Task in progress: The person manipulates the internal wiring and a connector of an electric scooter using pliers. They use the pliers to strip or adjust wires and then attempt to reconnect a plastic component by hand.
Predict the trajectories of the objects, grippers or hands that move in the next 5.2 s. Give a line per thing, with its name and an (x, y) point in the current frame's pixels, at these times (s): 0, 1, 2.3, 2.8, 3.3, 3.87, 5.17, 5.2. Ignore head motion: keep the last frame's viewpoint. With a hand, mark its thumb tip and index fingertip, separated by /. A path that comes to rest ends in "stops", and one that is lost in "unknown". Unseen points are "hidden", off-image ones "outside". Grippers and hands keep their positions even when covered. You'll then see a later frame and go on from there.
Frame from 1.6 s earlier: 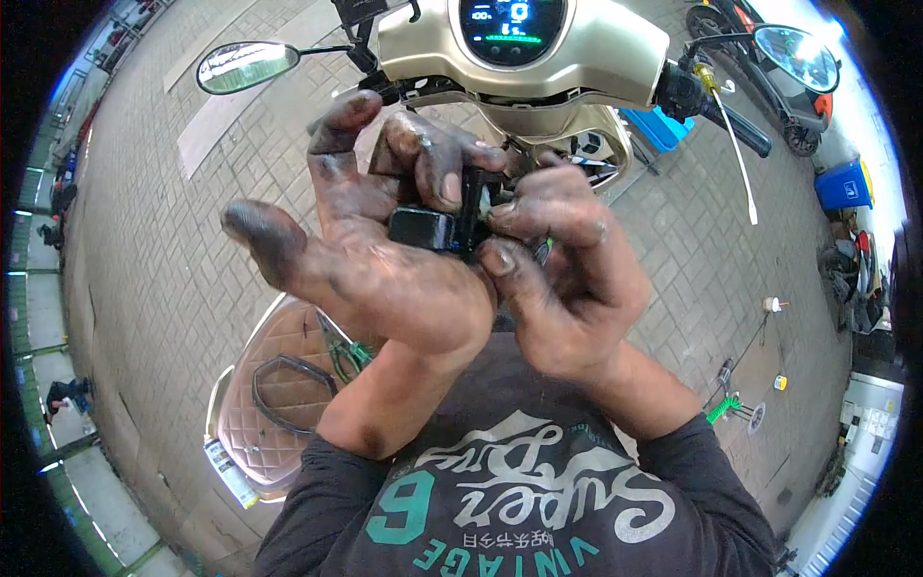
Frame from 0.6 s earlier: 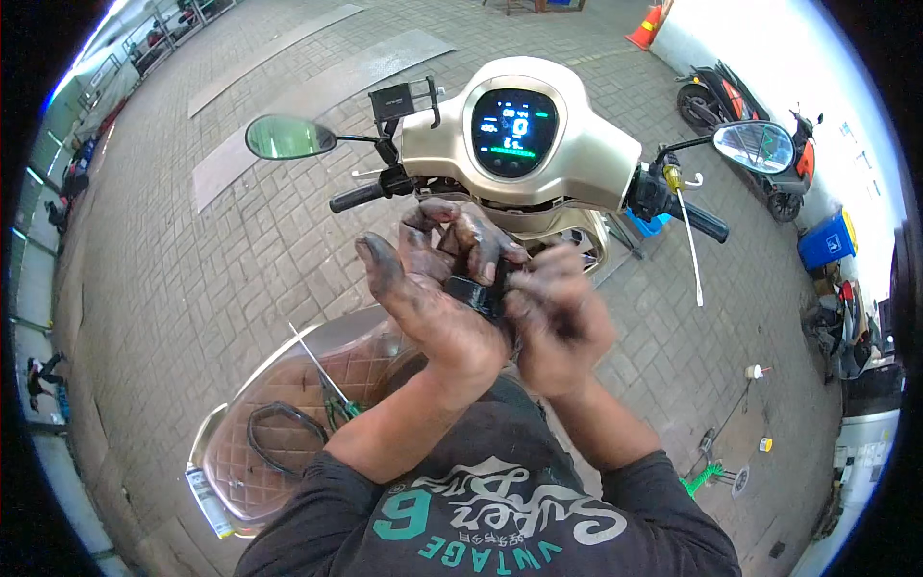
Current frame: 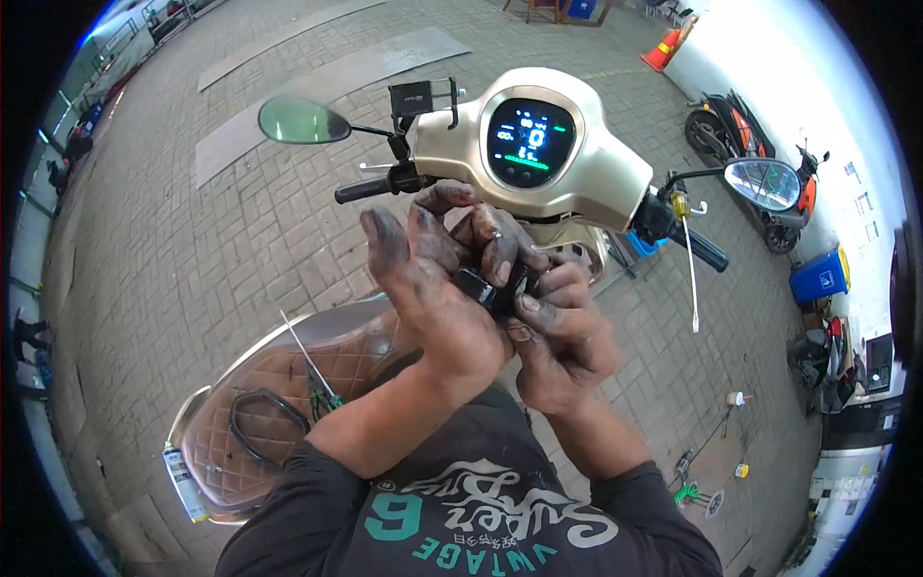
black wired handlebar switch with green button: (500, 293) (521, 310) (506, 314) (506, 312) (515, 359) (517, 356) (507, 353) (507, 354)
left hand: (355, 213)/(473, 198) (346, 247)/(488, 226) (349, 262)/(460, 214) (363, 280)/(464, 228) (448, 355)/(489, 273) (452, 330)/(489, 273) (423, 297)/(484, 275) (422, 294)/(485, 276)
right hand: (507, 304)/(530, 287) (534, 321)/(554, 314) (525, 332)/(530, 321) (525, 335)/(530, 320) (531, 361)/(543, 353) (528, 354)/(539, 353) (515, 359)/(535, 355) (511, 367)/(528, 363)

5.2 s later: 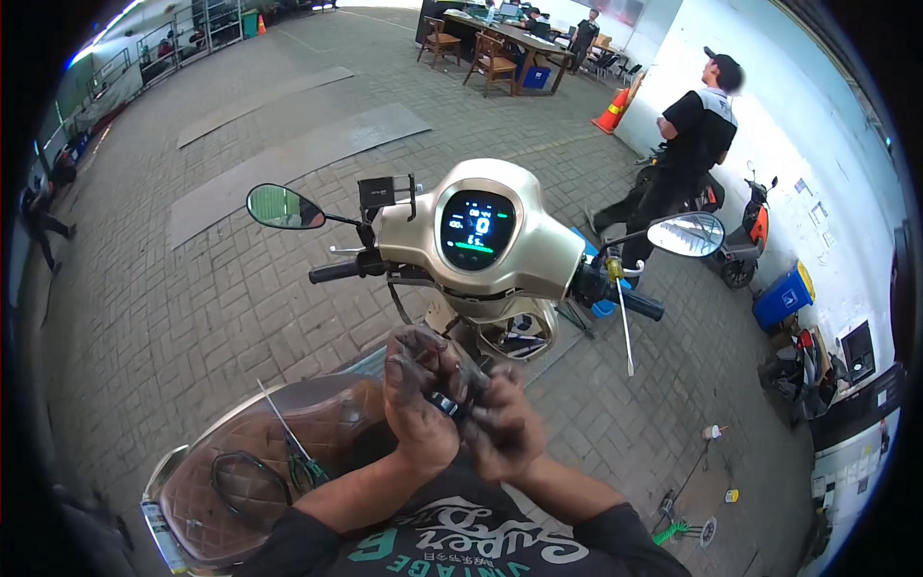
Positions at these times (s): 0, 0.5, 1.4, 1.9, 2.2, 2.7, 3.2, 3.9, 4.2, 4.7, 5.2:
black wired handlebar switch with green button: (459, 407) (456, 405) (446, 393) (446, 376) (442, 380) (444, 376) (456, 380) (444, 374) (440, 370) (441, 381) (446, 390)
left hand: (389, 361)/(437, 347) (370, 352)/(438, 343) (345, 335)/(423, 325) (338, 317)/(424, 311) (341, 316)/(425, 316) (338, 313)/(425, 303) (340, 322)/(427, 308) (339, 319)/(425, 317) (339, 312)/(416, 303) (331, 329)/(417, 320) (325, 336)/(416, 320)
right hand: (465, 420)/(478, 414) (462, 418)/(501, 366) (452, 413)/(467, 389) (452, 398)/(469, 372) (455, 391)/(469, 372) (451, 391)/(464, 376) (458, 392)/(469, 376) (450, 395)/(463, 381) (449, 380)/(462, 365) (449, 397)/(462, 380) (444, 420)/(454, 408)

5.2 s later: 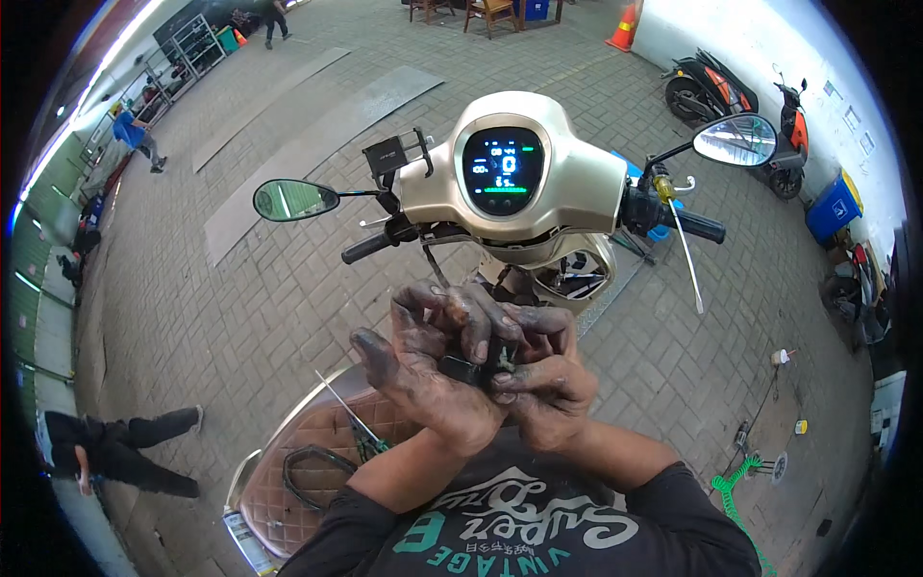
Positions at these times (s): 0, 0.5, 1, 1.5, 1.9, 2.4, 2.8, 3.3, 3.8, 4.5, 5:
black wired handlebar switch with green button: (485, 368) (474, 380) (472, 386) (469, 390) (475, 391) (473, 390) (478, 386) (469, 379) (463, 370) (470, 366) (470, 361)
left hand: (337, 334)/(435, 294) (317, 346)/(414, 300) (316, 361)/(422, 312) (308, 368)/(410, 309) (315, 375)/(430, 310) (314, 373)/(417, 313) (334, 358)/(432, 309) (320, 356)/(421, 306) (333, 337)/(425, 301) stops
right hand: (491, 398)/(499, 385) (505, 402)/(529, 366) (491, 399)/(517, 366) (484, 420)/(498, 397) (494, 397)/(515, 368) (485, 399)/(499, 375) (486, 390)/(500, 367) (479, 397)/(491, 377) (477, 384)/(488, 364) (479, 374)/(487, 351) (481, 359)/(494, 335)

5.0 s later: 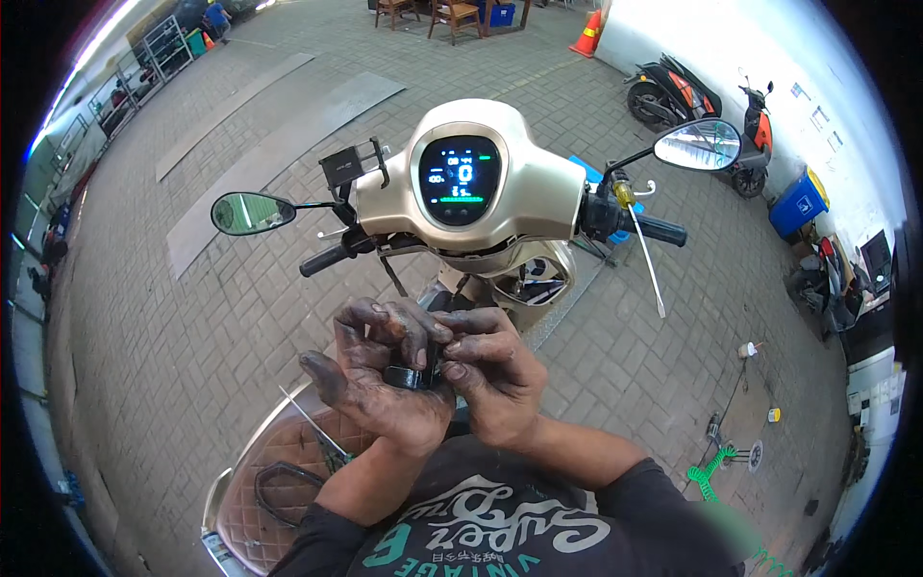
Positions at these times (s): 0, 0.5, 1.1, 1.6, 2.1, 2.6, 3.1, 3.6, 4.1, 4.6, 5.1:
black wired handlebar switch with green button: (428, 376) (400, 400) (419, 396) (425, 405) (421, 409) (406, 395) (421, 392) (425, 389) stops
left hand: (293, 358)/(384, 314) (317, 372)/(359, 356) (347, 365)/(386, 357) (350, 371)/(393, 363) (338, 358)/(389, 356) (322, 358)/(370, 351) (336, 354)/(385, 348) (343, 360)/(389, 346) (340, 356)/(386, 340) stops
right hand: (440, 373)/(452, 349) (417, 402)/(416, 386) (434, 399)/(436, 382) (439, 402)/(445, 386) (436, 416)/(434, 395) (423, 432)/(415, 417) (432, 407)/(441, 370) (432, 402)/(442, 366) stops

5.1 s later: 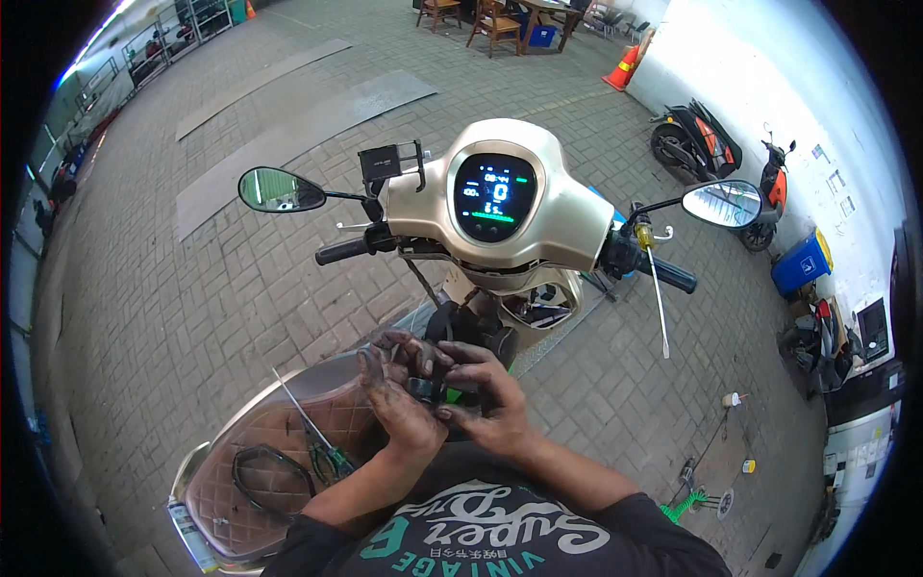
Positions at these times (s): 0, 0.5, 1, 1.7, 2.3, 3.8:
right hand: (441, 404)/(455, 375) (444, 401)/(461, 376) (441, 409)/(455, 380) (452, 392)/(470, 377) (449, 404)/(467, 377) (449, 409)/(470, 387)

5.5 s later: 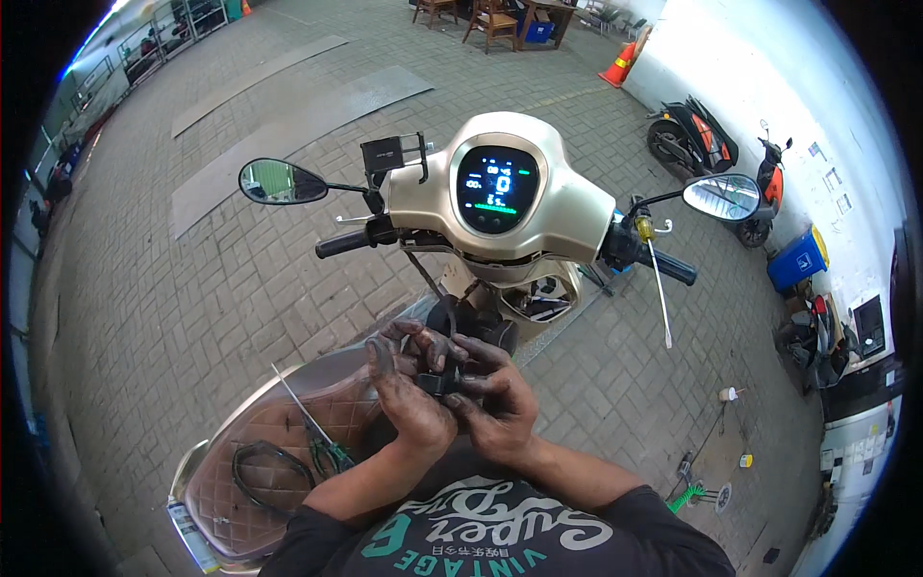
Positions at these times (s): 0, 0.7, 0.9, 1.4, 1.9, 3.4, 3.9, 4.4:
left hand: (365, 343)/(415, 330) (365, 344)/(417, 331) (365, 343)/(415, 332) (366, 341)/(414, 329) (367, 339)/(413, 326) (386, 314)/(418, 299) (446, 308)/(464, 297) (481, 376)/(459, 337)
right hand: (449, 400)/(467, 375) (448, 398)/(469, 376) (448, 398)/(468, 374) (448, 397)/(466, 373) (448, 394)/(465, 368) (457, 395)/(470, 356) (454, 406)/(459, 362) (463, 384)/(466, 339)

